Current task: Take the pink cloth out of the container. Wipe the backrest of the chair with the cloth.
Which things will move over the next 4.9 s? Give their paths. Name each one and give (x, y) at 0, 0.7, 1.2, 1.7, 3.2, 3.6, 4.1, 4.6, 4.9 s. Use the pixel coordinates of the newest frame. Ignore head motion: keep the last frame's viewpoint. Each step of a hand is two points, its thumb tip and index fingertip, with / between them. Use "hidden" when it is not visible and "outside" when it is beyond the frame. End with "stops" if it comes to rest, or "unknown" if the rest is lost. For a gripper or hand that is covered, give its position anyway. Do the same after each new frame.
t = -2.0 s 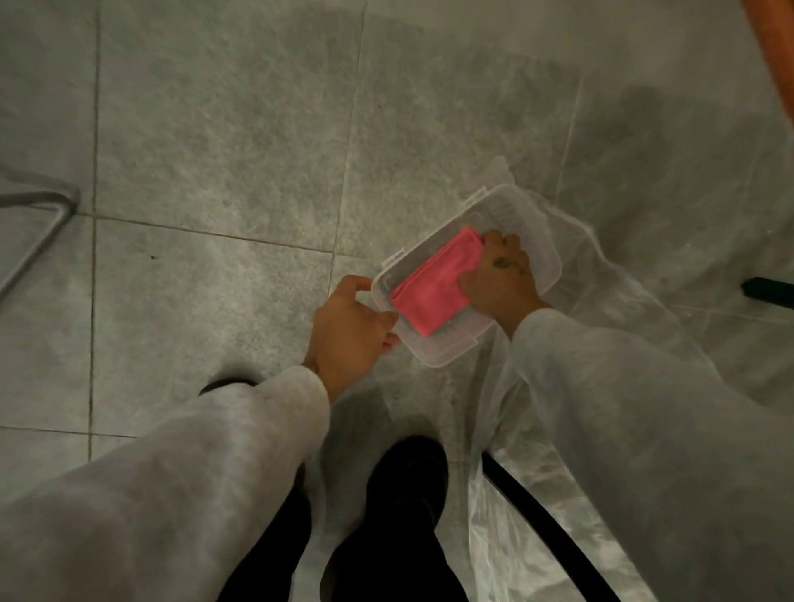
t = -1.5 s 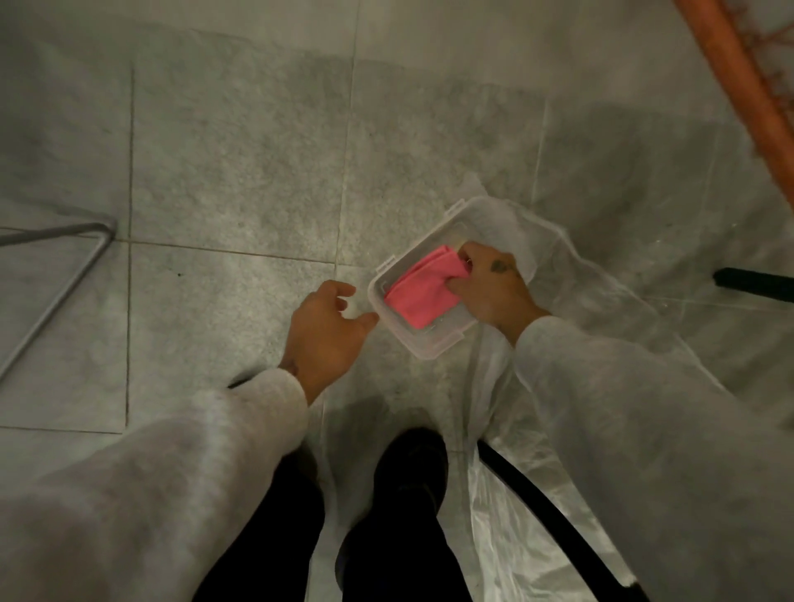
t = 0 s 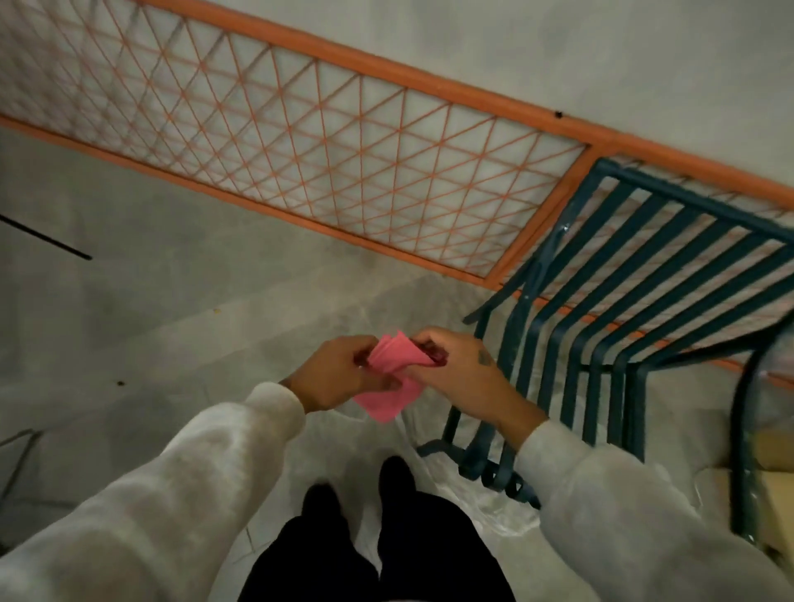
pink cloth: (395, 375) (433, 523) outside outside outside outside (778, 181) (664, 148) (631, 159)
left hand: (397, 387)/(397, 364) (442, 536)/(449, 502) outside/(633, 582) outside outside (781, 240)/(769, 236) (650, 175)/(642, 159) (609, 173)/(610, 156) (608, 173)/(609, 156)
right hand: (400, 370)/(401, 351) (459, 528)/(473, 497) outside/(694, 593) outside outside outside (765, 176)/(772, 143) (660, 154)/(654, 125) (631, 175)/(619, 143)

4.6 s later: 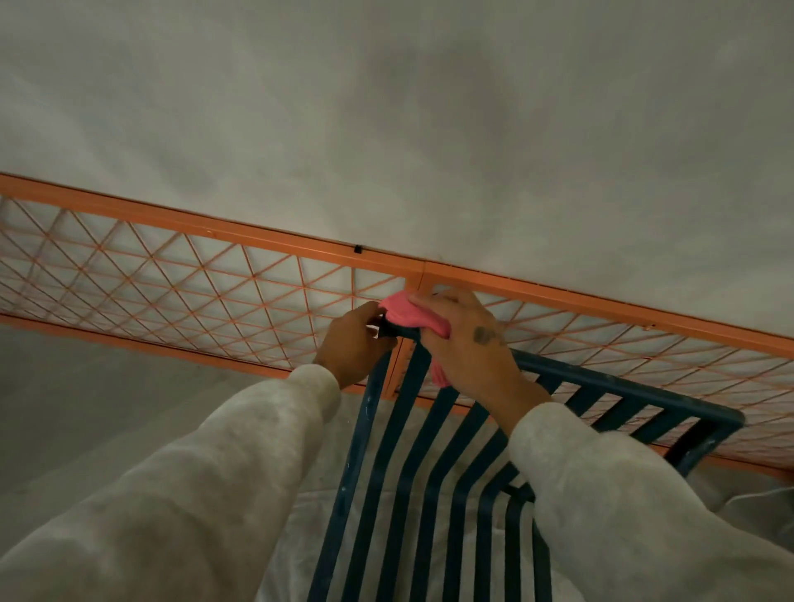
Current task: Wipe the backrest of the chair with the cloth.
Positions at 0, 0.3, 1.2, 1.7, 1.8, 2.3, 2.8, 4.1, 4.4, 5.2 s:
pink cloth: (422, 325) (402, 328) (406, 328) (403, 328) (414, 329) (411, 329) (424, 327) (487, 319) (442, 337) (479, 348)
left hand: (391, 337)/(393, 313) (392, 336)/(394, 312) (402, 337)/(396, 324) (401, 342)/(393, 323) (403, 346)/(393, 326) (401, 349)/(391, 329) (397, 345)/(387, 328) (422, 334)/(422, 324) (426, 334)/(419, 328) (424, 334)/(424, 322)
right hand: (424, 328)/(413, 291) (410, 345)/(390, 305) (424, 349)/(402, 310) (424, 349)/(393, 317) (438, 346)/(407, 316) (435, 346)/(403, 318) (425, 317)/(397, 303) (483, 309)/(484, 282) (448, 337)/(425, 314) (489, 392)/(458, 347)

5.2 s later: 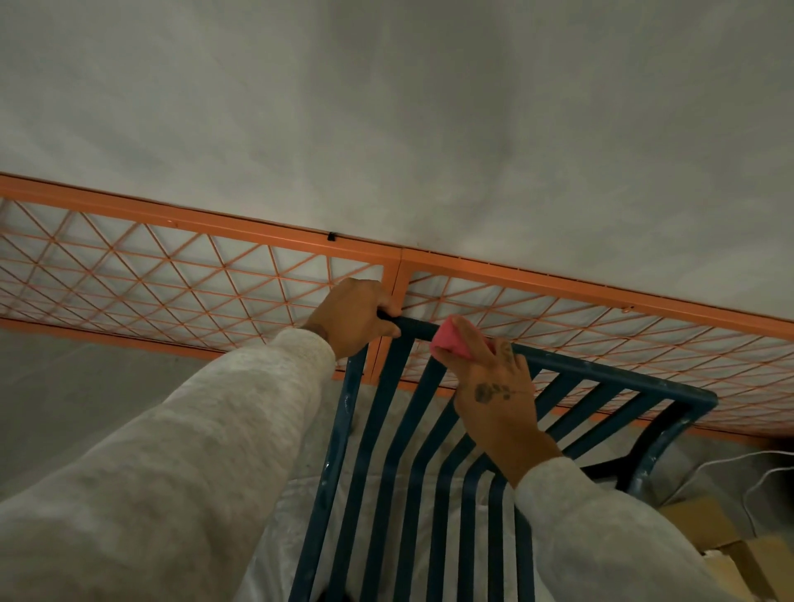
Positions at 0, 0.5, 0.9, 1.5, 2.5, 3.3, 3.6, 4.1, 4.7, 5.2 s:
pink cloth: (458, 340) (446, 339) (496, 339) (490, 343) (492, 343) (508, 363) (484, 351) (567, 362) (533, 362) (547, 358)
left hand: (401, 327)/(400, 314) (402, 327)/(401, 317) (423, 332)/(425, 322) (423, 333)/(426, 322) (424, 334)/(426, 324) (425, 334)/(428, 320) (425, 332)/(427, 322) (482, 350)/(484, 330) (506, 350)/(513, 350) (509, 349)/(515, 346)
right hand: (468, 385)/(436, 340) (461, 350)/(426, 317) (494, 325)/(487, 309) (500, 373)/(493, 326) (505, 370)/(495, 324) (523, 412)/(500, 353) (496, 392)/(460, 343) (578, 383)/(578, 333) (545, 398)/(534, 340) (552, 404)/(539, 342)

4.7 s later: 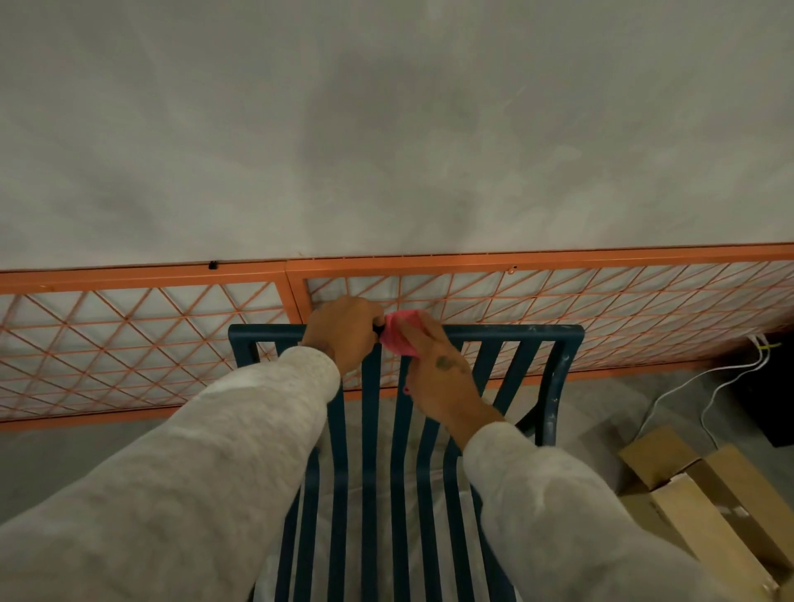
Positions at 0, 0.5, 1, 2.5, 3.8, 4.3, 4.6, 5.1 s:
pink cloth: (404, 336) (415, 330) (427, 344) (537, 315) (516, 328) (510, 341) (480, 338) (498, 344)
left hand: (375, 332)/(383, 329) (377, 329)/(383, 326) (379, 327)/(383, 318) (446, 338)/(449, 324) (443, 330)/(444, 320) stops
right hand: (421, 367)/(401, 316) (430, 371)/(403, 316) (444, 388)/(407, 344) (540, 302)/(539, 280) (532, 361)/(524, 311) (540, 390)/(513, 329) (504, 387)/(476, 327) (518, 373)/(480, 342)

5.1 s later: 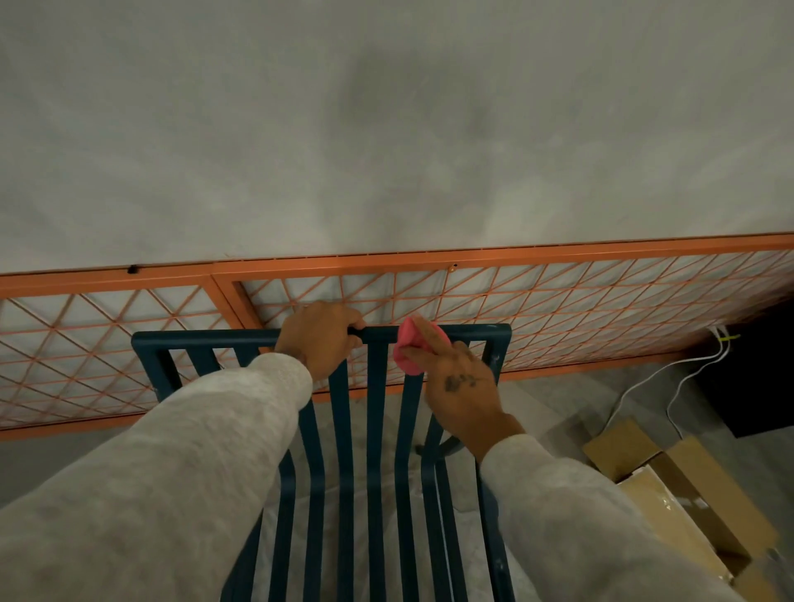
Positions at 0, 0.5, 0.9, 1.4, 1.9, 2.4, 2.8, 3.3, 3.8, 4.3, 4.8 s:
pink cloth: (419, 346) (445, 341) (501, 336) (482, 329) (429, 323) (516, 351) (541, 381) (499, 381) (500, 393) (493, 365) (500, 361)
left hand: (360, 334)/(364, 322) (406, 347)/(402, 337) (409, 350)/(421, 321) (384, 352)/(422, 317) (385, 351)/(421, 319) (417, 341)/(416, 336) (480, 336)/(470, 322) (504, 323)/(482, 337) stops
right hand: (439, 376)/(400, 345) (465, 364)/(441, 315) (515, 359)/(515, 314) (502, 343)/(490, 314) (444, 351)/(433, 316) (523, 364)/(531, 319) (542, 371)/(550, 351) (494, 389)/(494, 367) (483, 410)/(477, 390) (500, 408)/(481, 376) (486, 402)/(477, 375)

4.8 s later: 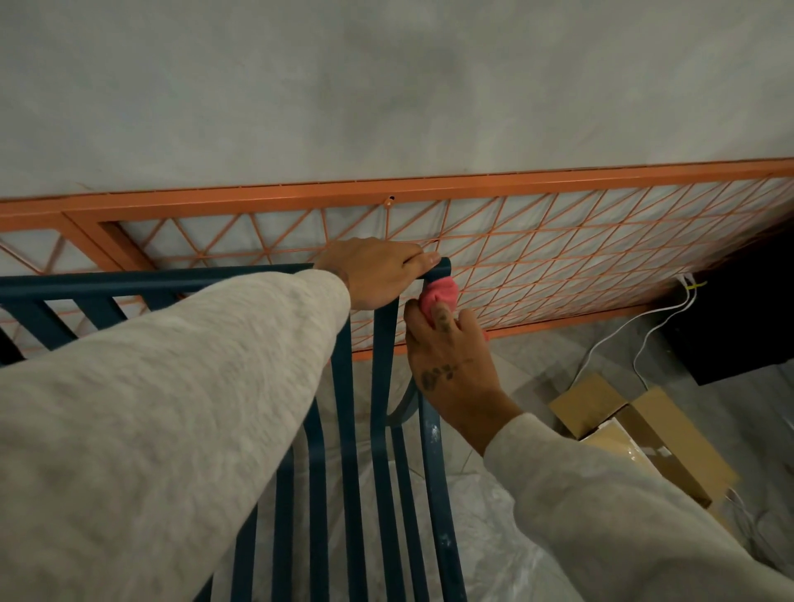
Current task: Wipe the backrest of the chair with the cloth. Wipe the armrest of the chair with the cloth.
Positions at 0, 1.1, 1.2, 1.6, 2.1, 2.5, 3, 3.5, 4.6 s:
pink cloth: (439, 304) (440, 374) (440, 344) (443, 362) (436, 361) (415, 324) (413, 410) (437, 380) (448, 491)
left hand: (438, 251)/(414, 273) (439, 251)/(411, 277) (439, 250)/(410, 276) (438, 251)/(410, 276) (438, 249)/(413, 274) (438, 250)/(421, 271) (411, 290)/(421, 258) (381, 433)/(398, 406) (411, 544)/(428, 504)
right hand: (423, 354)/(412, 323) (436, 368)/(435, 352) (439, 339)/(439, 321) (443, 348)/(440, 339) (435, 364)/(433, 344) (420, 355)/(407, 326) (412, 434)/(397, 412) (438, 389)/(425, 360) (457, 487)/(444, 466)

